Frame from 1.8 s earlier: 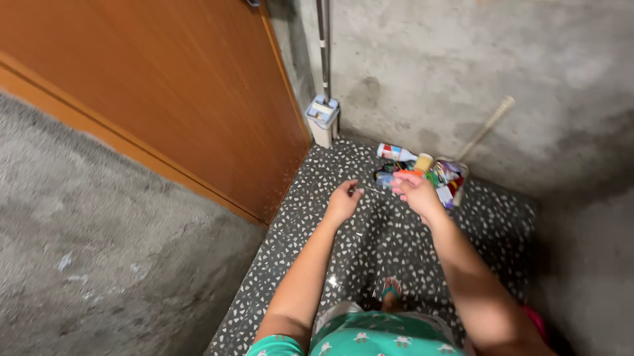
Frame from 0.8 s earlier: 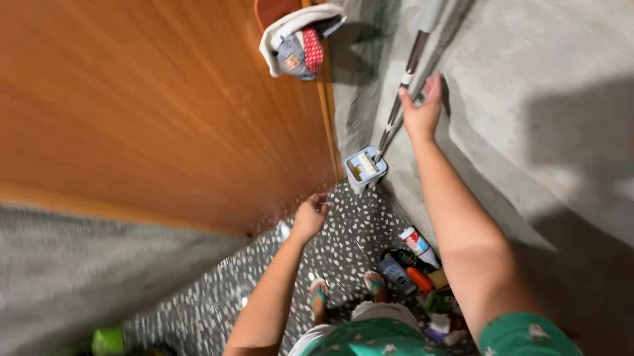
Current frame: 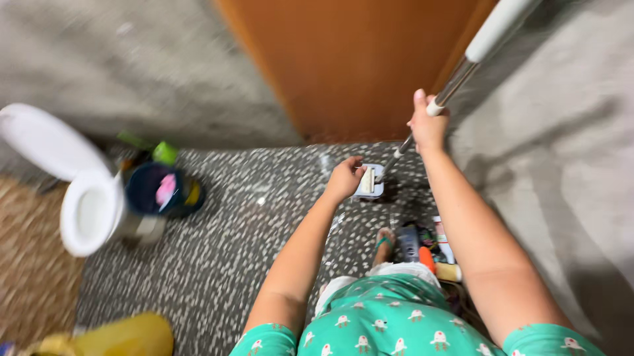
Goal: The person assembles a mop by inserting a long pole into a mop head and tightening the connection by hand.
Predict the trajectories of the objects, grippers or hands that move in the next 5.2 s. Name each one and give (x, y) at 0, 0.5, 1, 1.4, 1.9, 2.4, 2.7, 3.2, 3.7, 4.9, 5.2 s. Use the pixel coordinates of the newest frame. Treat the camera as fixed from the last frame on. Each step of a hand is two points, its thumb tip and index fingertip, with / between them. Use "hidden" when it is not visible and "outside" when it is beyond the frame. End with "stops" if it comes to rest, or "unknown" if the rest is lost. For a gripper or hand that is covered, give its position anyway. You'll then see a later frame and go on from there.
flat mop with long metal pole: (436, 107) (189, 206) (83, 253) (55, 251) (15, 210) (175, 199) (219, 206) (306, 190) (415, 146) (287, 125) (336, 113)
small mop bucket with light blue lid: (369, 182) (274, 239) (245, 269) (209, 265) stops
left hand: (364, 167)/(360, 158) (231, 235)/(228, 227) (176, 269)/(159, 266) (99, 257)/(100, 246) (95, 249)/(87, 242) (161, 221)/(155, 205) (228, 209)/(225, 192) (302, 198)/(305, 186) (420, 150)/(424, 145) (291, 134)/(289, 132) (336, 127)/(340, 120)
right hand: (420, 92)/(420, 108) (158, 219)/(175, 224) (12, 291)/(39, 285) (19, 278)/(10, 270) outside (152, 207)/(149, 200) (185, 202)/(193, 212) (283, 186)/(288, 194) (404, 147)/(411, 143) (285, 110)/(287, 112) (344, 86)/(346, 92)

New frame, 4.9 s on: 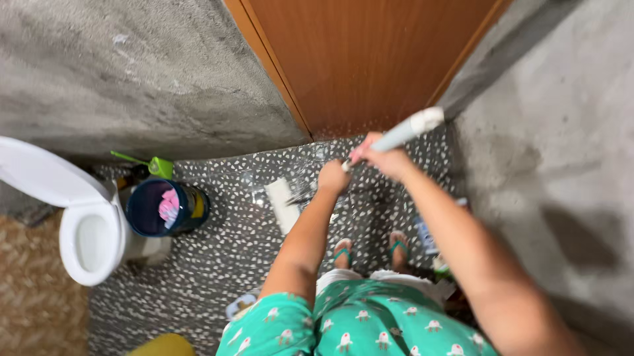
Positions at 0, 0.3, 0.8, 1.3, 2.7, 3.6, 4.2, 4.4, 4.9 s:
flat mop with long metal pole: (351, 163) (420, 148) (421, 136) (287, 160) (352, 236) (243, 243) (241, 221) (203, 221) (174, 280)
left hand: (349, 169)/(345, 167) (410, 160)/(412, 149) (436, 146)/(435, 122) (316, 166)/(303, 146) (374, 206)/(372, 196) (267, 224)/(263, 222) (244, 191)/(239, 182) (233, 209)/(232, 205) (200, 261)/(193, 255)
right hand: (358, 151)/(361, 153) (447, 122)/(450, 130) (402, 137)/(409, 132) (257, 176)/(266, 170) (298, 274)/(299, 257) (220, 247)/(214, 241) (173, 235)/(165, 229) (143, 237)/(136, 228) (165, 281)/(161, 273)

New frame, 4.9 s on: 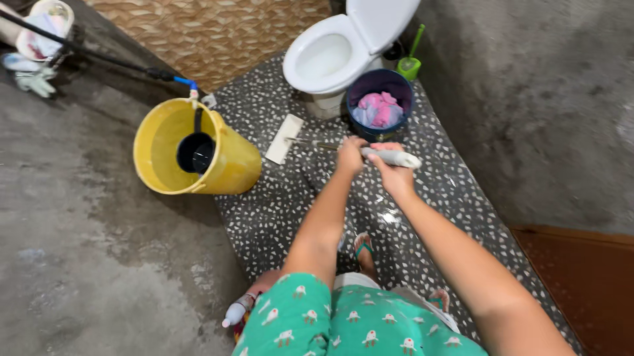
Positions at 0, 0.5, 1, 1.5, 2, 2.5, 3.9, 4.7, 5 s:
flat mop with long metal pole: (352, 149) (358, 153) (306, 104) (318, 147) (373, 184) (404, 191) (411, 184) (332, 218) (334, 214)
left hand: (364, 155)/(367, 146) (377, 157)/(378, 147) (300, 182)/(279, 166) (325, 169)/(317, 145) (375, 195)/(371, 183) (400, 201)/(402, 190) (397, 191)/(408, 191) (350, 223)/(338, 211) (351, 219)/(341, 210)
right hand: (371, 156)/(378, 150) (375, 152)/(377, 155) (317, 110)/(320, 111) (298, 127)/(311, 126) (350, 190)/(367, 166) (385, 203)/(405, 198) (383, 227)/(400, 208) (317, 213)/(310, 176) (321, 211)/(314, 176)

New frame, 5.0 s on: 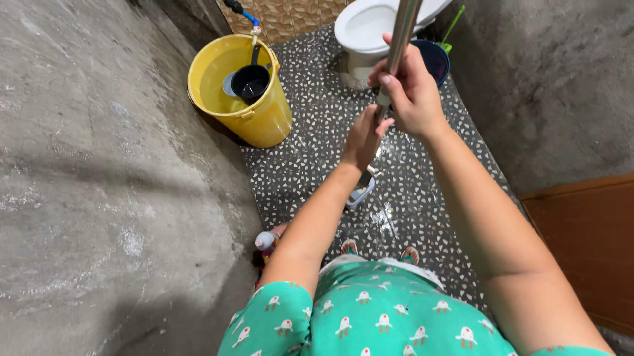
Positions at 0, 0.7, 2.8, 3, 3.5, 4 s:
flat mop with long metal pole: (384, 99) (390, 106) (621, 307) (616, 315) outside outside
left hand: (391, 120)/(382, 112) (363, 150)/(361, 127) (632, 350)/outside outside outside outside
right hand: (384, 77)/(387, 36) (378, 111)/(382, 106) (595, 312)/(605, 306) (567, 318)/(578, 322) outside outside

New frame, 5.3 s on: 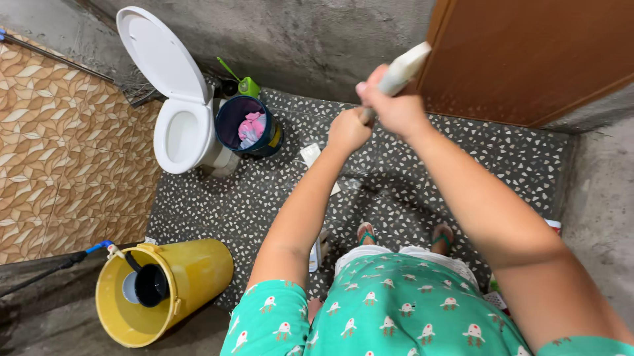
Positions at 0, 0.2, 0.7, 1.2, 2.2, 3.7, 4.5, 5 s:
flat mop with long metal pole: (368, 115) (452, 88) (545, 96) (403, 79) (345, 72) (462, 148) (312, 170) (267, 167)
left hand: (371, 122)/(371, 121) (443, 108)/(448, 99) (560, 110)/(573, 94) (425, 98)/(427, 87) (364, 90)/(362, 88) (470, 155)/(475, 147) (342, 178)/(343, 161) (287, 170)/(287, 164)
right hand: (362, 83)/(372, 90) (464, 46)/(474, 52) (535, 92)/(544, 87) (396, 78)/(398, 68) (314, 70)/(330, 69) (453, 126)/(473, 130) (274, 176)/(288, 171) (236, 155)/(250, 158)

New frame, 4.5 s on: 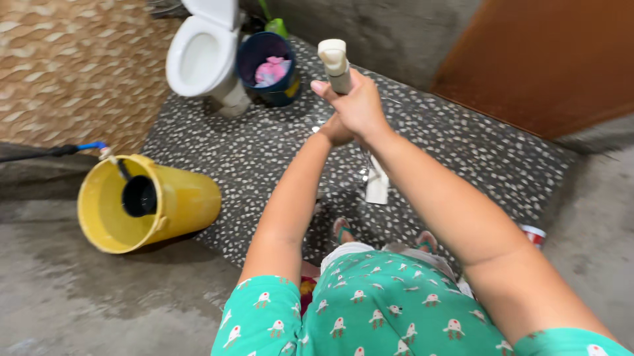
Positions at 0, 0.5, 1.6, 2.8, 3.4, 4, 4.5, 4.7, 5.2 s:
flat mop with long metal pole: (347, 99) (300, 94) (304, 99) (186, 75) (173, 77) (107, 57) (58, 17) outside (72, 9)
left hand: (371, 120)/(374, 105) (317, 107)/(317, 101) (312, 117)/(298, 102) (229, 117)/(208, 109) (198, 110)/(178, 105) (160, 95)/(145, 85) (84, 25)/(72, 14) outside (108, 12)/outside
right hand: (315, 85)/(328, 86) (279, 65)/(290, 72) (311, 88)/(318, 94) (186, 62)/(196, 66) (179, 82)/(186, 81) (101, 48)/(108, 45) outside outside (29, 5)/(24, 1)

